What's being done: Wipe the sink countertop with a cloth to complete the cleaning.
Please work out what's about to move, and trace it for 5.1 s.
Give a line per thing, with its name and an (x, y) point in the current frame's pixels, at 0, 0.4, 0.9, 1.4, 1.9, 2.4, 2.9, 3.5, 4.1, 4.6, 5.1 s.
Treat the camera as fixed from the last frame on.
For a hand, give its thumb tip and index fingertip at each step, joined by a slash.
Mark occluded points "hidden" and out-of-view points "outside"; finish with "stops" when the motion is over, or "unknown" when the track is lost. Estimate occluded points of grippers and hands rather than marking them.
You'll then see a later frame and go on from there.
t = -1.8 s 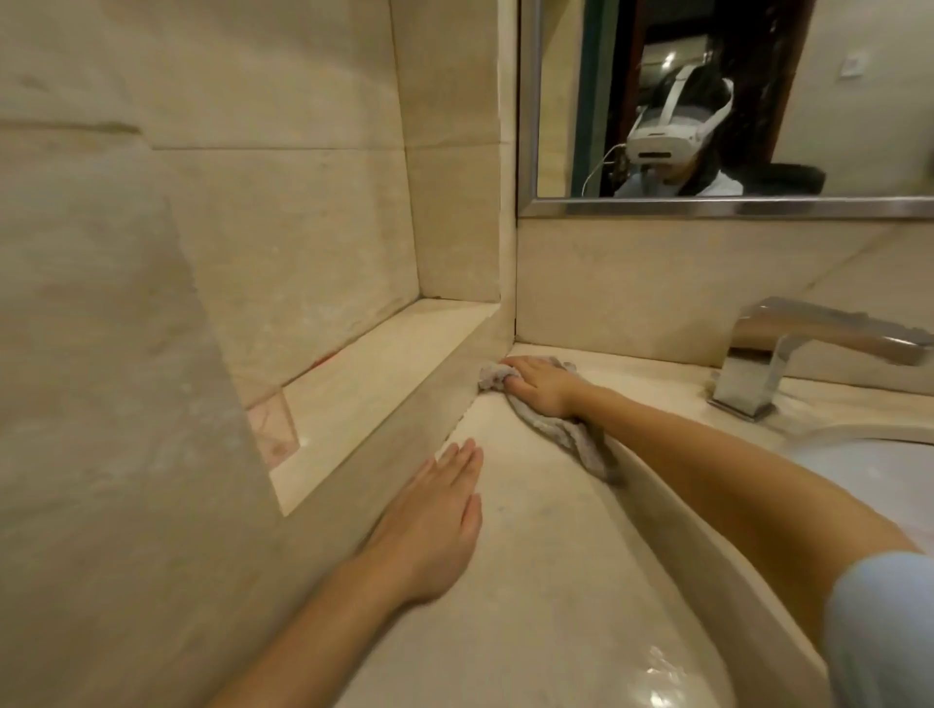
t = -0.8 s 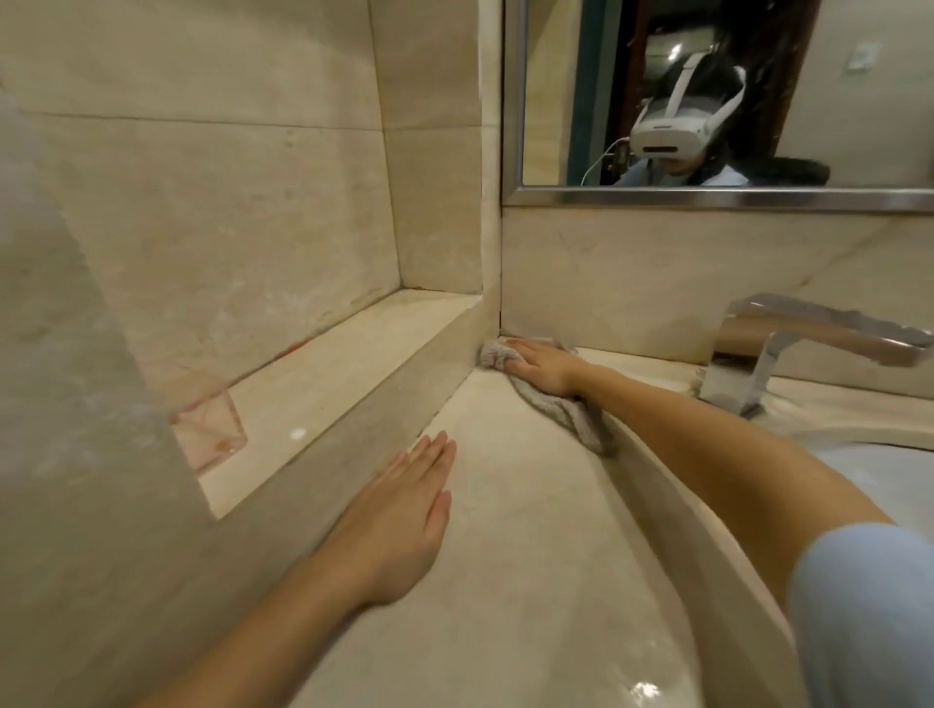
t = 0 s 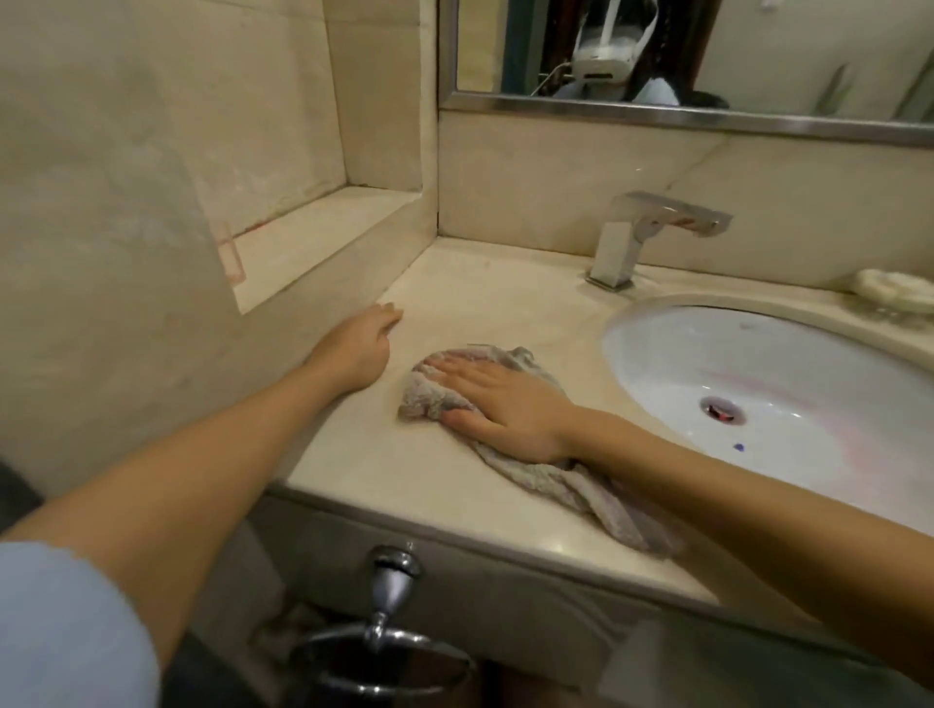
grey cleaning cloth: (518, 445) (593, 428) (573, 471) (571, 369) (543, 294) (536, 344) (469, 302) (488, 288) (483, 355) (554, 336) (523, 321)
left hand: (382, 327)/(396, 304) (382, 333)/(393, 309) (384, 340)/(395, 316) (386, 332)/(396, 305) (397, 324)/(407, 291) (400, 324)/(410, 293) (400, 321)/(395, 275) (399, 318)/(399, 284) (396, 323)/(379, 275) (395, 327)/(397, 301) (392, 326)/(393, 298)
right hand: (446, 409)/(426, 360) (534, 374)/(524, 340) (501, 431)/(491, 375) (515, 333)/(510, 300) (514, 256)/(523, 244) (484, 312)/(471, 288) (431, 261)/(440, 245) (476, 245)/(496, 238) (440, 328)/(425, 297) (533, 347)/(516, 312) (499, 313)/(488, 285)

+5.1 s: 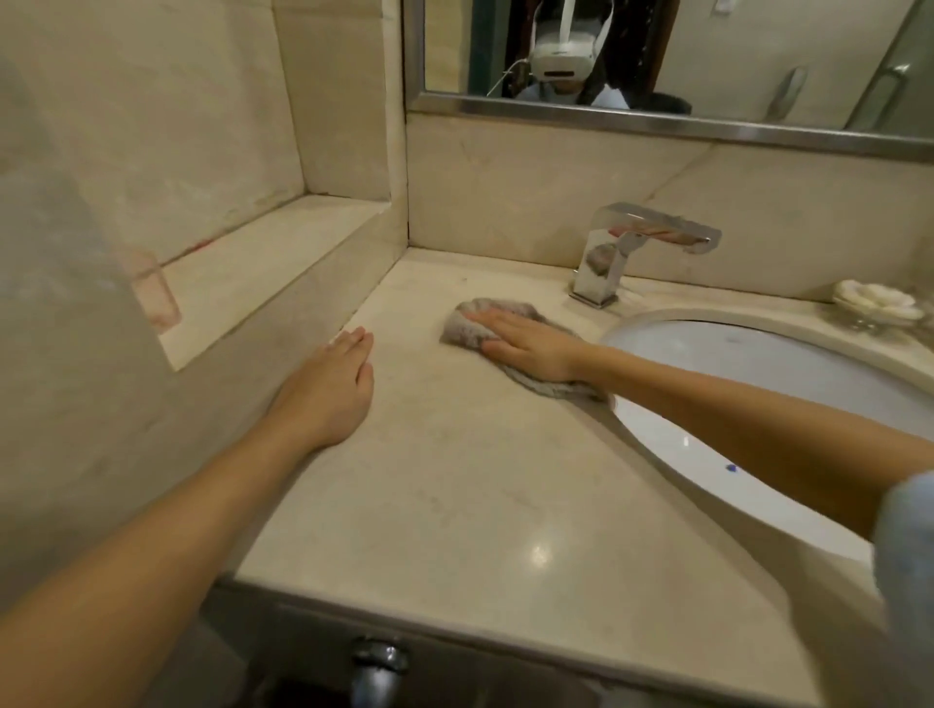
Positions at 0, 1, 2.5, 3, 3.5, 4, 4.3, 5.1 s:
grey cleaning cloth: (511, 347) (392, 504) outside outside outside outside outside outside
left hand: (366, 358)/(366, 325) (254, 485)/(279, 428) (772, 529)/(761, 480) outside outside outside outside outside
right hand: (485, 340)/(471, 307) (278, 546)/(277, 465) outside outside outside outside outside outside

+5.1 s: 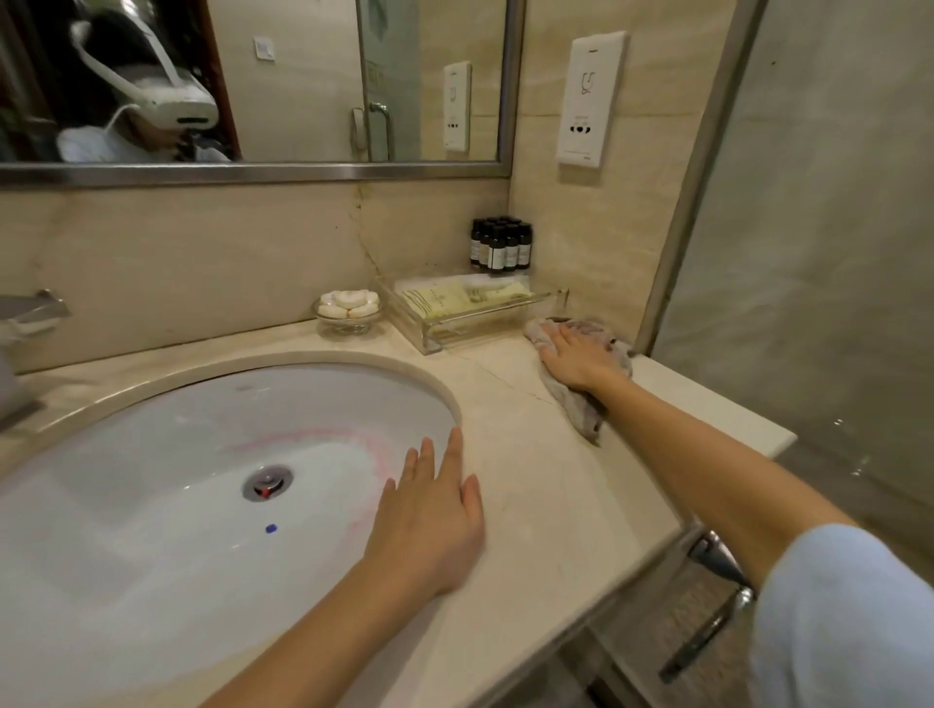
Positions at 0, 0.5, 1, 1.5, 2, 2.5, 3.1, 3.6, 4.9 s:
grey cleaning cloth: (579, 380) (530, 536) (727, 452) (395, 677) (504, 429) (436, 630) outside outside (10, 502)
left hand: (470, 472)/(454, 421) (425, 476)/(422, 405) (438, 468)/(442, 483) (244, 549)/(271, 528) (22, 606)/(51, 572) outside outside outside outside
right hand: (542, 345)/(548, 325) (453, 502)/(430, 460) (699, 413)/(698, 384) outside/(305, 630) (457, 398)/(461, 370) (345, 578)/(371, 518) outside outside outside

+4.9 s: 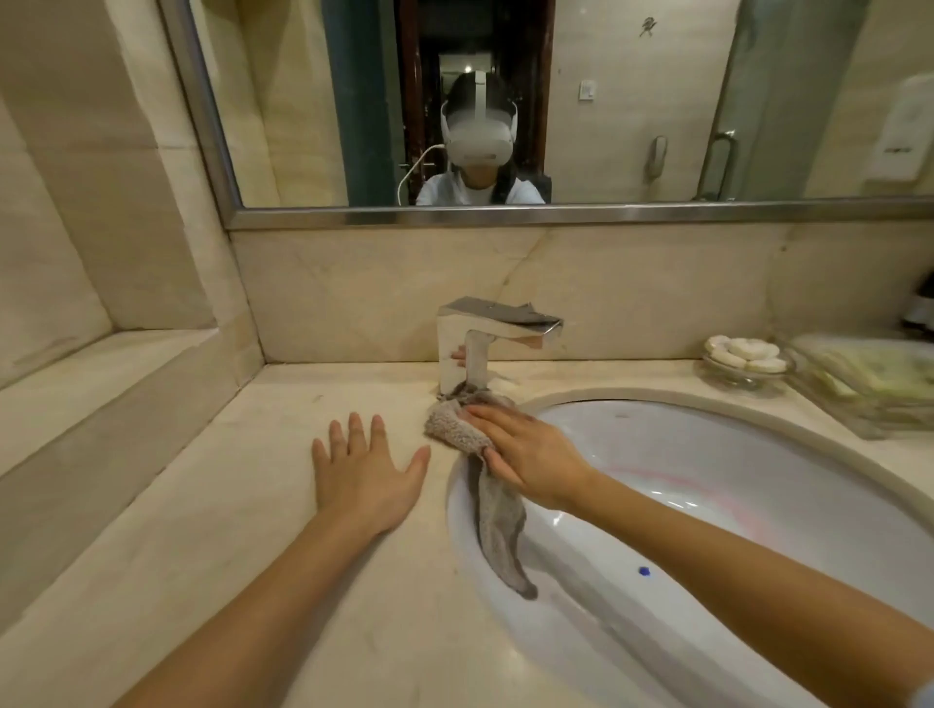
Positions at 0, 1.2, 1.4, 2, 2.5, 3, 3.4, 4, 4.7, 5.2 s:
grey cleaning cloth: (485, 470) (591, 415) (659, 416) (562, 426) (726, 459) (787, 478) (771, 474) (756, 443) (683, 438) (732, 431)
glass soap dish with white soaps: (744, 362) (744, 362) (744, 362) (744, 362) (744, 362) (744, 362) (749, 358) (698, 341) (644, 328) (650, 344)
left hand: (425, 442)/(373, 409) (475, 456)/(447, 388) (474, 458)/(445, 389) (471, 456)/(444, 388) (474, 461)/(443, 399) (737, 371)/(716, 374) (727, 363)/(742, 378) (678, 346)/(689, 344) (617, 320)/(623, 327) (623, 337)/(639, 341)
right hand: (481, 446)/(464, 408) (590, 369)/(585, 356) (667, 366)/(667, 360) (546, 368)/(544, 357) (733, 404)/(733, 392) (802, 473)/(817, 454) (767, 438)/(791, 427) (742, 370)/(741, 364) (681, 395)/(671, 378) (729, 398)/(708, 369)

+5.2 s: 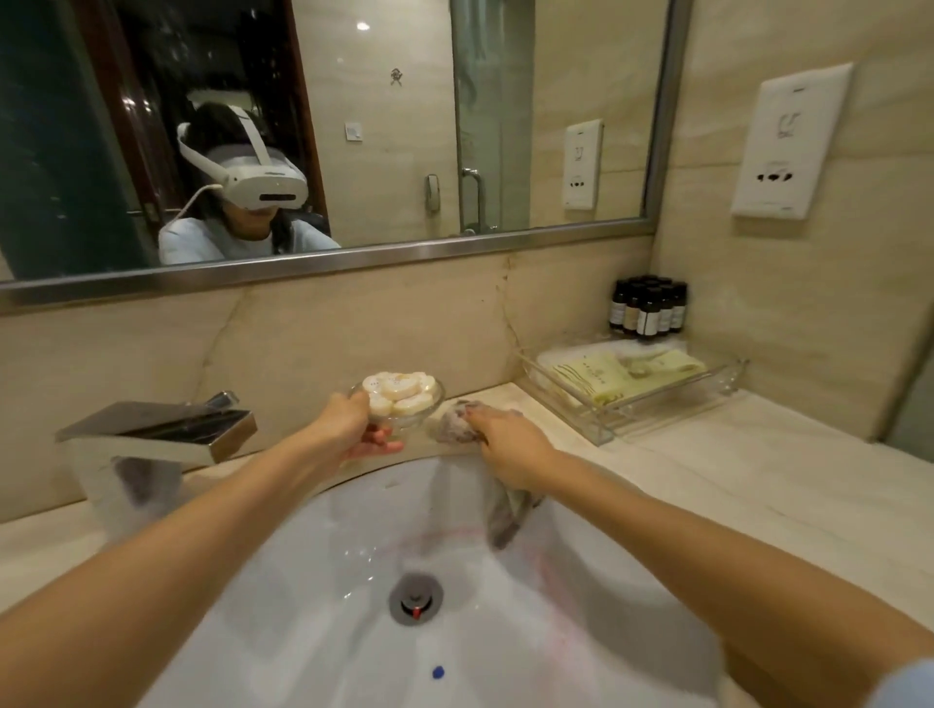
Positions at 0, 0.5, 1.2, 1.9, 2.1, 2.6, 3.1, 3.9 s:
grey cleaning cloth: (496, 467) (720, 469) (728, 450) (678, 500) (716, 470) (746, 468) (815, 528) outside
glass soap dish with white soaps: (398, 399) (504, 404) stops
left hand: (365, 399)/(386, 397) (476, 407)/(493, 406) (609, 429)/(623, 382) (589, 409)/(621, 379) (585, 407)/(618, 380) (592, 405)/(622, 381) (587, 408)/(617, 385) (501, 543)/(512, 476)
right hand: (485, 435)/(465, 408) (735, 400)/(717, 400) (743, 411)/(723, 391) (664, 450)/(623, 416) (713, 420)/(678, 401) (747, 426)/(710, 397) (786, 474)/(731, 439) (671, 588)/(631, 588)

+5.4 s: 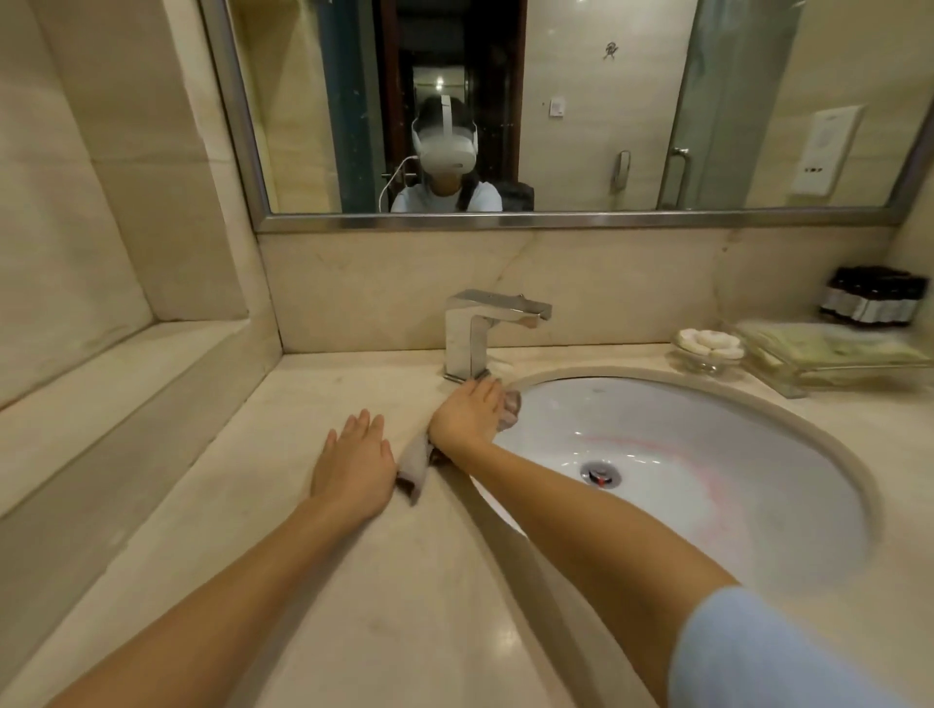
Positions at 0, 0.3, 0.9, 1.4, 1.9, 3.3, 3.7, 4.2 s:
grey cleaning cloth: (438, 442) (450, 424) (506, 413) (500, 365) (433, 411) (677, 377) (784, 453) (828, 577)
left hand: (381, 433)/(375, 406) (379, 434)/(375, 407) (377, 431)/(375, 402) (377, 431)/(374, 401) (378, 429)/(375, 401) (431, 407)/(424, 381) (424, 418)/(421, 395) (434, 469)/(431, 447)
right hand: (460, 404)/(483, 377) (462, 384)/(487, 379) (514, 360)/(524, 360) (493, 365)/(503, 348) (439, 425)/(435, 428) (693, 404)/(685, 379) (788, 428)/(782, 417) (835, 525)/(831, 532)

